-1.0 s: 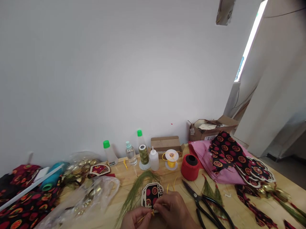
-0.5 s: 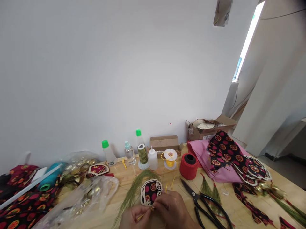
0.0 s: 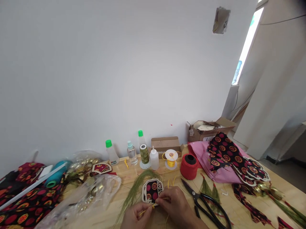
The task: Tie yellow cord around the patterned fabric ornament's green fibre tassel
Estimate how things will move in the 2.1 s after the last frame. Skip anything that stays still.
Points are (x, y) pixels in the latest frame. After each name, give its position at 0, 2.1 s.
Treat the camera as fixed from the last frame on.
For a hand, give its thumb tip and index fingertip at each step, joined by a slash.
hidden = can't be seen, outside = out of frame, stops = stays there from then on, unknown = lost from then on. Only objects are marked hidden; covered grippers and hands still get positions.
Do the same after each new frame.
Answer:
left hand: (153, 206)/(156, 209) (158, 207)/(165, 212)

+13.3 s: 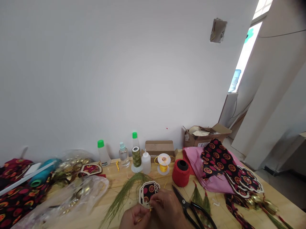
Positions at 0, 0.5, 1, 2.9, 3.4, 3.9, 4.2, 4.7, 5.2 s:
patterned fabric ornament with green tassel: (149, 193) (149, 193) (148, 190) (146, 199) (147, 191) (147, 195) stops
yellow cord: (150, 208) (150, 206) (149, 202) (145, 221) (147, 206) (149, 210) (150, 206) (144, 208) (146, 207)
right hand: (154, 202)/(150, 204) (154, 200)/(151, 203) (155, 197)/(153, 201) (150, 215)/(146, 217) (153, 201)/(151, 203) (154, 201)/(153, 204) (155, 201)/(148, 209) (149, 212)/(142, 208) (149, 209)/(147, 210)

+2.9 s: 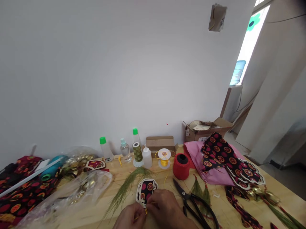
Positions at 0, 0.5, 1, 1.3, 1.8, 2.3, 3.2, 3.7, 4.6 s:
patterned fabric ornament with green tassel: (147, 191) (148, 183) (148, 187) (147, 188) (145, 187) (146, 186) (148, 186) (148, 187) hidden
yellow cord: (146, 211) (148, 197) (150, 200) (150, 197) (145, 198) (146, 198) (145, 198) (148, 199) hidden
right hand: (151, 205)/(147, 207) (154, 192)/(151, 194) (155, 193)/(154, 196) (155, 192)/(149, 199) (149, 203)/(143, 199) (150, 200)/(148, 200) (149, 199)/(147, 203) (152, 201)/(147, 201) unknown

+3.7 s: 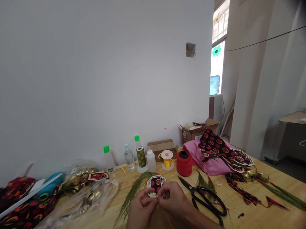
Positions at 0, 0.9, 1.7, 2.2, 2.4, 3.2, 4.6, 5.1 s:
yellow cord: (158, 198) hidden (157, 197) (156, 193) (156, 193) (156, 197) (153, 203) (154, 204)

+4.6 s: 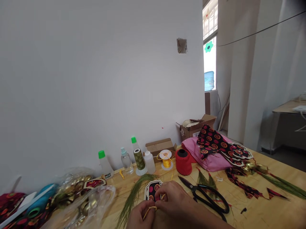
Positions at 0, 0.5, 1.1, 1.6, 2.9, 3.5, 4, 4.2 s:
left hand: (155, 206)/(157, 206) (153, 206)/(156, 212) (155, 207)/(157, 215) (154, 205)/(156, 213) (153, 204)/(152, 214) (156, 206)/(155, 217) (156, 202)/(158, 210) (158, 203)/(161, 212)
right hand: (157, 201)/(155, 200) (159, 205)/(155, 209) (159, 205)/(153, 210) (159, 203)/(156, 209) (160, 196)/(157, 202) (158, 194)/(157, 200) (159, 195)/(154, 204) (159, 203)/(148, 206)

